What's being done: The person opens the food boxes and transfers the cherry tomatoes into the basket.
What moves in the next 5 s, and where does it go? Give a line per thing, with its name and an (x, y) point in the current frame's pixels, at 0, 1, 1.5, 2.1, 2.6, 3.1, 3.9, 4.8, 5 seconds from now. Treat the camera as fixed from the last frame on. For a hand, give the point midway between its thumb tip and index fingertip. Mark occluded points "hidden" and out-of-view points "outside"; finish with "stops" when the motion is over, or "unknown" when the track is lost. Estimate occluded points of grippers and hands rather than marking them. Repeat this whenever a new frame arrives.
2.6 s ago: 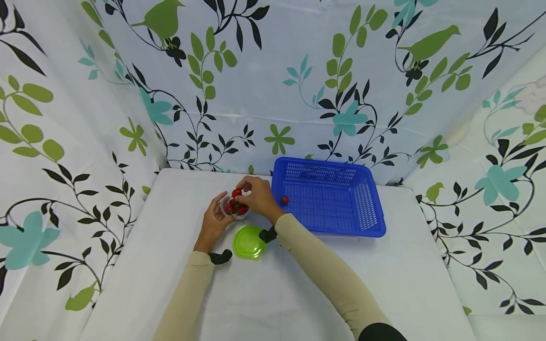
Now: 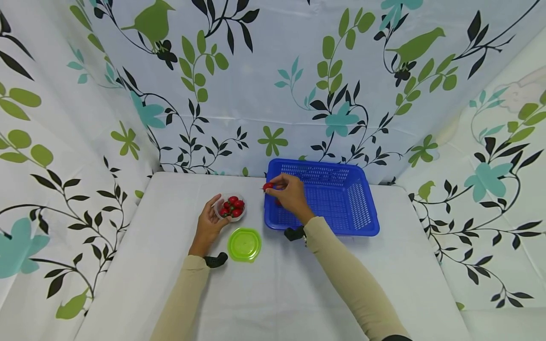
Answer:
red cherry tomato: (268, 187) (279, 187) (281, 187) (281, 188) (282, 192) (285, 195) (285, 197) (282, 200) (282, 201)
red cherry tomato: (279, 202) (279, 202) (279, 202) (279, 202) (279, 202) (279, 202) (280, 205) (295, 217) (295, 217)
right hand: (264, 186) (275, 187) (278, 187) (279, 188) (279, 192) (281, 194) (281, 197) (279, 200) (279, 201)

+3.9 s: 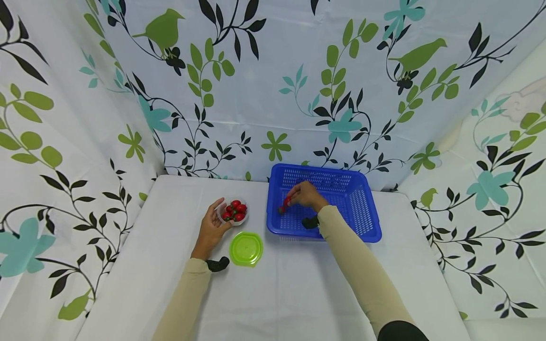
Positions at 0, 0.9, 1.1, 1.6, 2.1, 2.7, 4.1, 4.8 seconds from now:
red cherry tomato: (282, 209) (297, 221) stops
right hand: (284, 201) (281, 205) (281, 205) (282, 204) (282, 194) (272, 186) (248, 191) (242, 195)

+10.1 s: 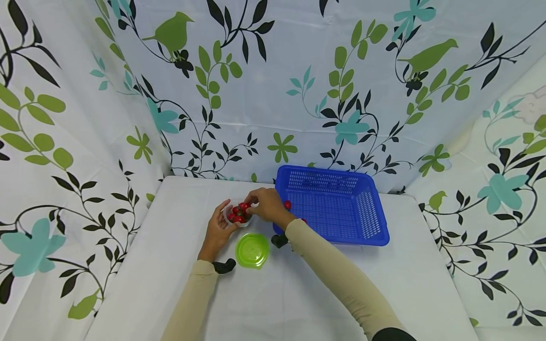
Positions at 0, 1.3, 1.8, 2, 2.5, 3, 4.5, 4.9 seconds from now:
red cherry tomato: (247, 206) (256, 202) (263, 199) (266, 198) (273, 197) (281, 198) (298, 197) (298, 199)
right hand: (241, 206) (251, 202) (258, 199) (262, 198) (269, 197) (277, 197) (294, 197) (294, 198)

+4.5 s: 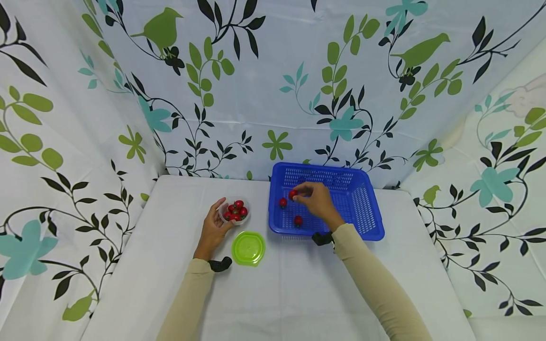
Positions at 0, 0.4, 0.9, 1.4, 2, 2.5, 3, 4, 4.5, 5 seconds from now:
right hand: (290, 194) (289, 195) (289, 198) (289, 199) (289, 200) (288, 201) (289, 197) (260, 180) (242, 188) (234, 198)

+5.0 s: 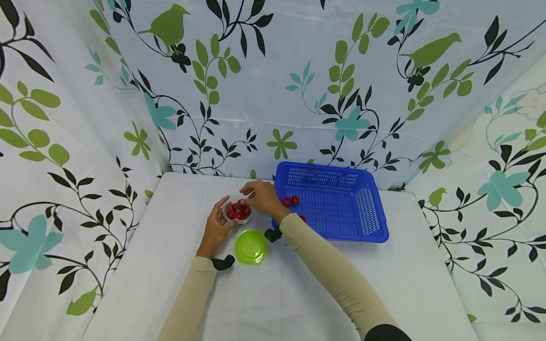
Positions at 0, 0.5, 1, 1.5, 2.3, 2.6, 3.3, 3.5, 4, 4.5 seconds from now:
red cherry tomato: (239, 210) (239, 210) (239, 210) (237, 203) (233, 205) (233, 203) (235, 196) (238, 194) (245, 193) (252, 191)
right hand: (238, 196) (235, 200) (232, 201) (232, 200) (225, 203) (224, 203) (229, 196) (233, 194) (241, 190) (248, 189)

